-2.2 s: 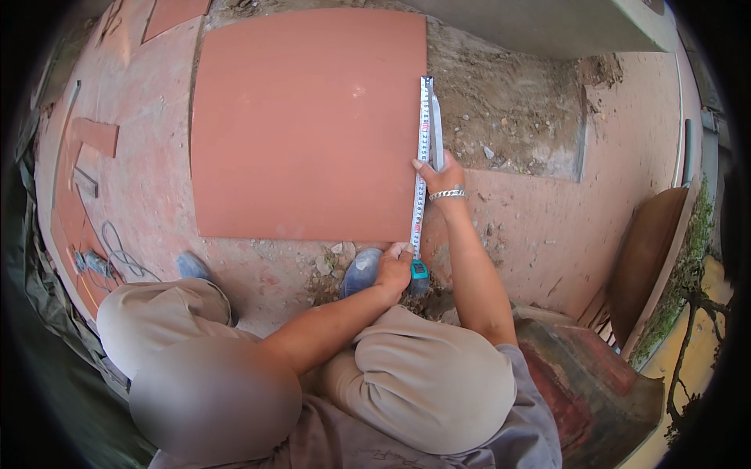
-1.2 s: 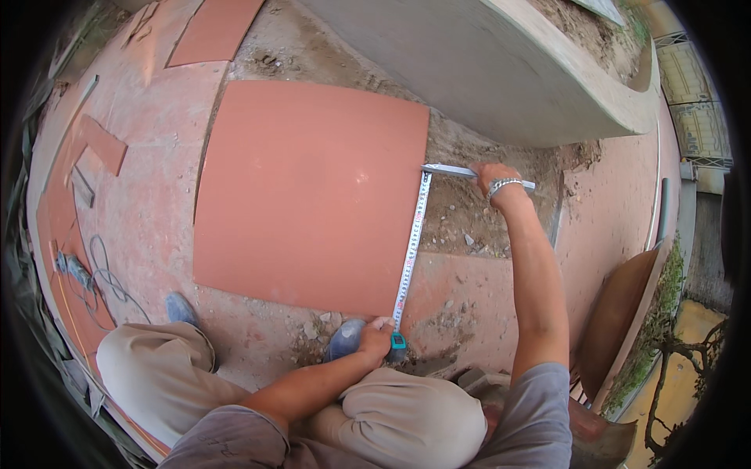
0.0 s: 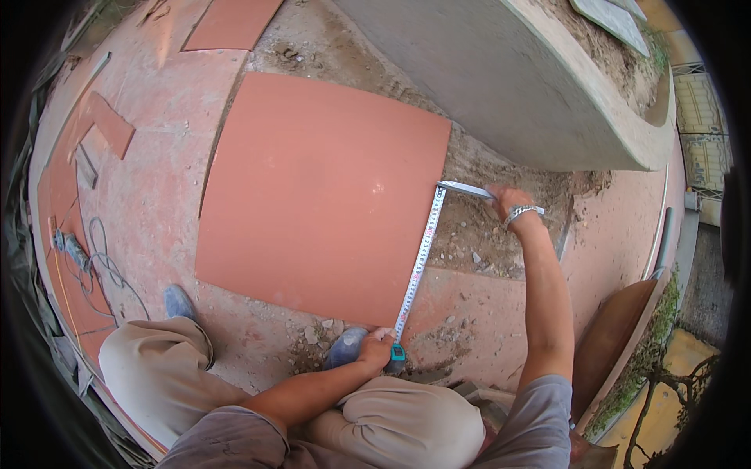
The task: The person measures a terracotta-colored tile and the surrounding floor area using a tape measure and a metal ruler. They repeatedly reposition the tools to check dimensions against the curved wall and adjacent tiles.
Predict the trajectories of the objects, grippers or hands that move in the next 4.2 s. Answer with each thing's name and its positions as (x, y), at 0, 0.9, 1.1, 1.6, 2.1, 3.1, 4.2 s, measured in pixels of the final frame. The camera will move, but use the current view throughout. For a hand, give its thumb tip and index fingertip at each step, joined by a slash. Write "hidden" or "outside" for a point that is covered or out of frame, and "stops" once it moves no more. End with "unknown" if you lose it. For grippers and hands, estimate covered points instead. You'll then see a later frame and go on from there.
teal tape measure: (398, 355) (397, 355) (397, 356) (397, 356) (395, 356) (288, 252) hidden
silver metal ruler strip: (490, 195) (489, 192) (490, 195) (486, 195) (488, 196) (439, 260) (425, 259)
left hand: (394, 332)/(397, 334) (394, 333)/(396, 335) (394, 334)/(396, 335) (394, 333)/(397, 335) (393, 333)/(394, 335) (320, 231)/(319, 235) (168, 240)/(158, 217)
right hand: (493, 201)/(490, 193) (490, 200)/(485, 190) (490, 200)/(488, 193) (489, 203)/(485, 194) (489, 201)/(484, 193) (432, 260)/(435, 258) (410, 255)/(426, 250)

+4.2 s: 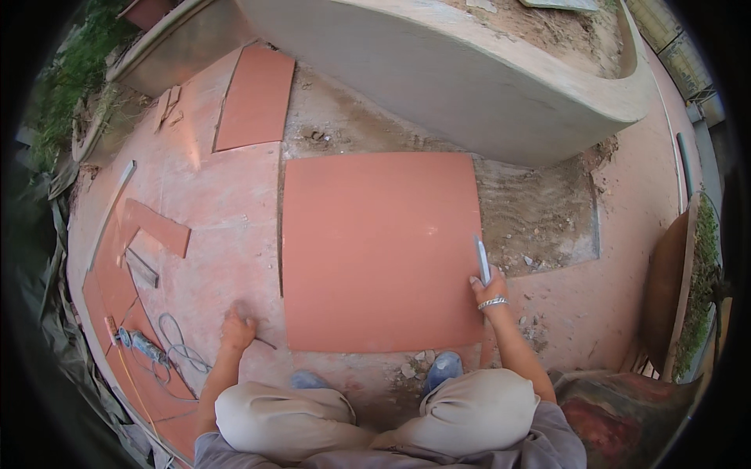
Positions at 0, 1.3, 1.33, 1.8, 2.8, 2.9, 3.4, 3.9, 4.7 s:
silver metal ruler strip: (486, 277) (487, 261) (488, 261) (490, 261) (494, 260) stops
left hand: (250, 322)/(234, 303) (289, 313)/(281, 302) (289, 313)/(281, 301) (293, 310)/(282, 298) (294, 302)/(288, 299) (294, 302)/(289, 300) (292, 302)/(290, 298) (290, 296)/(287, 289) (295, 293)/(292, 289)
right hand: (473, 277)/(484, 269) (472, 265)/(485, 260) (472, 265)/(485, 260) (474, 266)/(485, 259) (478, 264)/(489, 257) (478, 264)/(489, 257) (479, 263)/(488, 256) (477, 264)/(488, 260) (481, 256)/(487, 257)

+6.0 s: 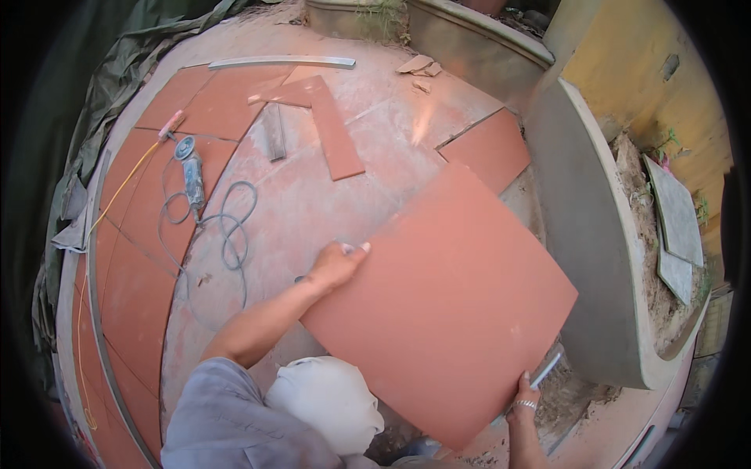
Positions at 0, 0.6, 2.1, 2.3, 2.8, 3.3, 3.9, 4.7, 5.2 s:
large square terracotta tile: (441, 303) (356, 226) (352, 208) stops
teal tape measure: hidden hidden (276, 323) (279, 311) (328, 284) (395, 300) (339, 324) (344, 325) (346, 328)
silver metal ruler strip: (534, 382) (451, 290) (398, 278) (392, 280) (393, 258) (423, 288) (475, 301) (458, 308) (457, 310)
left hand: (367, 249)/(358, 265) (283, 169)/(270, 180) (286, 336)/(267, 321) (291, 324)/(274, 305) (312, 275)/(331, 277) (401, 287)/(402, 279) (345, 312)/(341, 316) (351, 313)/(338, 318) (352, 315)/(338, 319)
right hand: (527, 372)/(519, 374) (443, 270)/(447, 283) (398, 261)/(398, 276) (391, 263)/(390, 277) (378, 256)/(382, 272) (407, 291)/(405, 291) (471, 287)/(467, 292) (451, 296)/(447, 300) (450, 298)/(447, 302)

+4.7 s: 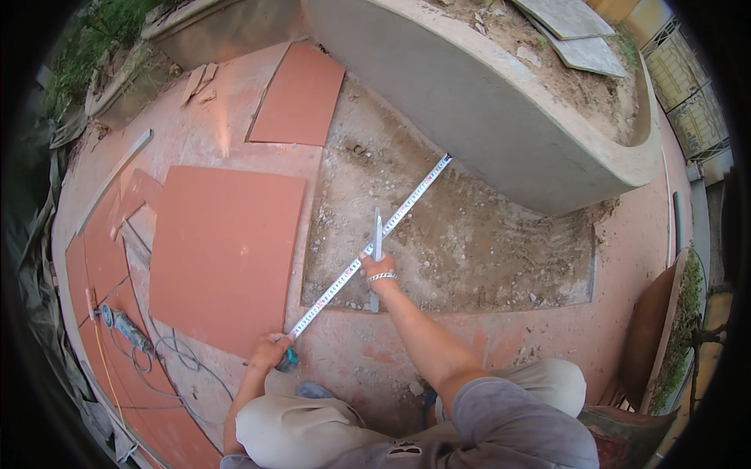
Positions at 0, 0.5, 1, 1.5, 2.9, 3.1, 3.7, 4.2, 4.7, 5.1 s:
teal tape measure: (285, 358) (290, 357) (294, 350) (298, 350) (249, 341) (204, 258) (313, 89) (365, 139) (372, 138) (378, 137)
silver metal ruler strip: (377, 258) (378, 259) (383, 255) (387, 255) (431, 232) (425, 215) (416, 184) (493, 238) (505, 262) (484, 249)
left hand: (292, 337)/(290, 346) (294, 338)/(291, 347) (296, 329)/(291, 339) (299, 327)/(292, 333) (259, 319)/(260, 325) (225, 232)/(224, 228) (354, 84)/(349, 81) (387, 132)/(380, 132) (394, 133)/(389, 135) (399, 132)/(397, 133)
right hand: (360, 254)/(362, 258) (362, 255)/(364, 259) (368, 247)/(370, 252) (371, 247)/(373, 252) (424, 215)/(423, 219) (423, 196)/(421, 203) (426, 162)/(414, 167) (497, 220)/(490, 225) (507, 244)/(499, 251) (490, 229)/(480, 240)

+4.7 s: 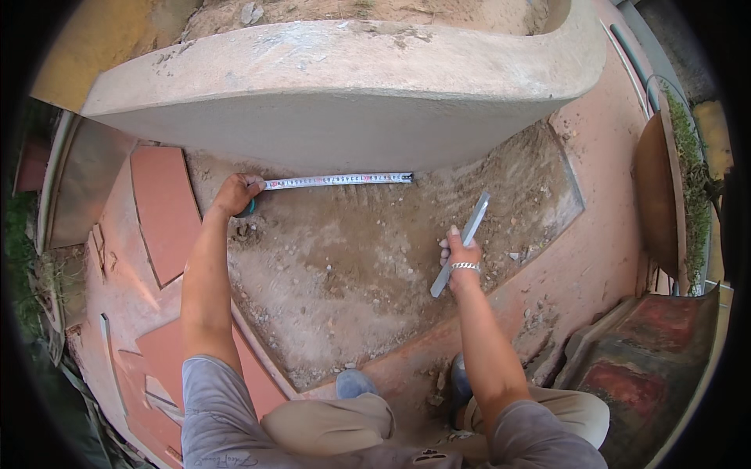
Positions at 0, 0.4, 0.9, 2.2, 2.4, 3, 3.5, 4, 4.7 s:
teal tape measure: (245, 206) (250, 200) (255, 198) (258, 200) (257, 201) (246, 217) (216, 326) (216, 381) (244, 417)
silver metal ruler strip: (461, 245) (427, 252) (372, 236) (362, 229) stops
left hand: (262, 184)/(260, 187) (265, 179)/(266, 178) (266, 176)/(265, 175) (269, 179)/(268, 176) (267, 177)/(267, 177) (262, 196)/(261, 196) (232, 310)/(234, 309) (227, 364)/(228, 361) (253, 402)/(254, 399)
right hand: (453, 226)/(449, 235) (422, 229)/(419, 239) (364, 214)/(362, 221) (353, 208)/(355, 210) (352, 208)/(353, 212) (350, 208)/(352, 211) (352, 207)/(359, 204) (354, 207)/(355, 213) (352, 208)/(351, 214)

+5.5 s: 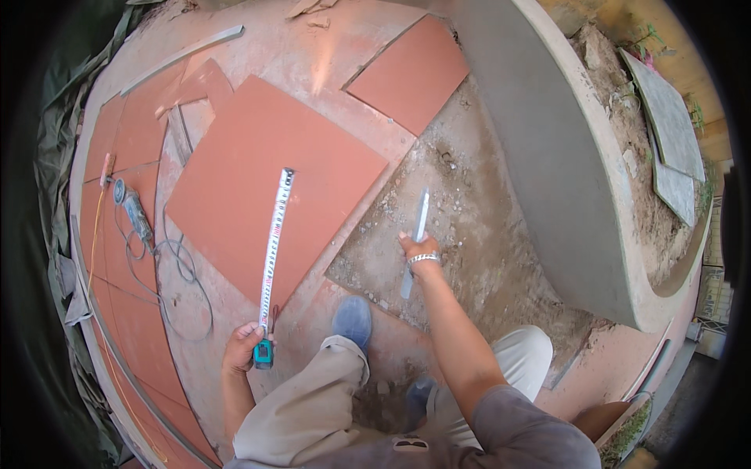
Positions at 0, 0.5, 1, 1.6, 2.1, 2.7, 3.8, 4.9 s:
large square terracotta tile: (272, 185) (273, 179) (269, 184) (246, 195) stops
teal tape measure: (264, 352) (281, 339) (302, 343) (325, 329) (333, 290) (333, 277) (337, 278) (352, 274)
silver metal ruler strip: (415, 244) (401, 178) (405, 172) (329, 206) (327, 221) (324, 225) (331, 169) (340, 169)
left hand: (262, 328)/(268, 329) (282, 316)/(288, 318) (300, 319)/(307, 320) (321, 307)/(331, 305) (321, 271)/(330, 270) (319, 260)/(325, 257) (322, 260)/(329, 259) (335, 258)/(341, 256)
right hand: (399, 233)/(404, 237) (386, 170)/(396, 163) (388, 170)/(402, 167) (309, 209)/(318, 208) (312, 228)/(320, 223) (311, 235)/(320, 228) (318, 184)/(320, 177) (327, 183)/(330, 176)

